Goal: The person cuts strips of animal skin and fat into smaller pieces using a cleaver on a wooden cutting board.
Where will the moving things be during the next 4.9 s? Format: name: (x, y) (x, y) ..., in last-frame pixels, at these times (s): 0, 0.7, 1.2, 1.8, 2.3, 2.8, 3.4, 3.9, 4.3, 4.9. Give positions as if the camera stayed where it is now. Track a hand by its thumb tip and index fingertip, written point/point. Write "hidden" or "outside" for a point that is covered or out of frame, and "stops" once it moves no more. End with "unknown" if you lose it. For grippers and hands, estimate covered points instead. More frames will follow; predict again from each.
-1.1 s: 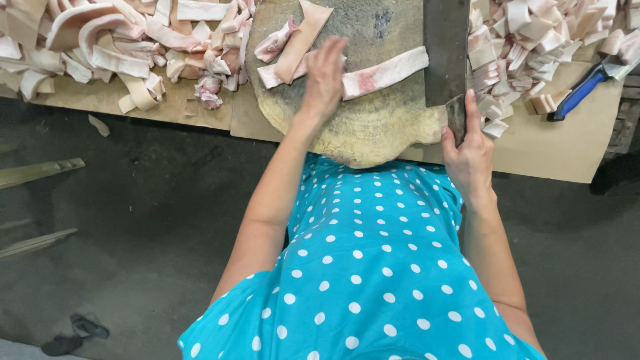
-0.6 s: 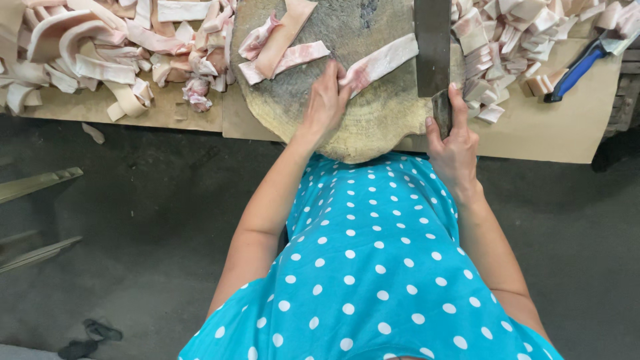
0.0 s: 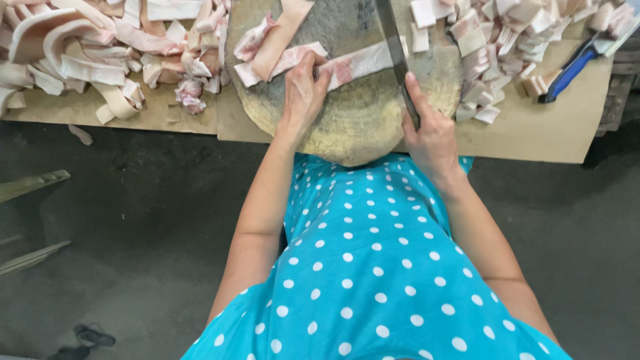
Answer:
steel cleaver: (395, 50) (410, 48) (492, 44) (397, 50) (406, 45) (446, 45) (458, 47) (395, 56) (382, 48) (447, 47)
left hand: (328, 68)/(322, 63) (335, 69)/(330, 64) (337, 68)/(332, 64) (336, 69)/(330, 65) (346, 61)/(340, 56) (352, 56)/(351, 52) (348, 59)/(345, 55) (345, 60)/(343, 54) (332, 52)/(333, 41) (353, 67)/(349, 58)
right hand: (403, 112)/(411, 70) (420, 106)/(436, 67) (469, 106)/(513, 76) (405, 117)/(417, 76) (410, 110)/(431, 77) (437, 112)/(475, 79) (452, 113)/(484, 77) (412, 119)/(425, 81) (398, 121)/(409, 87) (445, 108)/(473, 67)

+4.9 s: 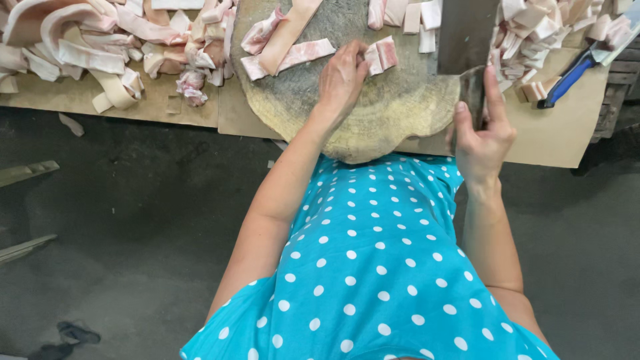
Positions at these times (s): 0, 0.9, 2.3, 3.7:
steel cleaver: (467, 45) (392, 50) (443, 47) (446, 44)
short crumpled pink fat piece: (261, 33) (261, 33) (394, 62) (387, 43)
left hand: (367, 61)/(363, 52) (282, 42)/(276, 25) (410, 43)/(402, 45) (373, 45)/(372, 35)
right hand: (460, 107)/(491, 67) (408, 122)/(426, 84) (442, 111)/(473, 67) (446, 103)/(476, 67)

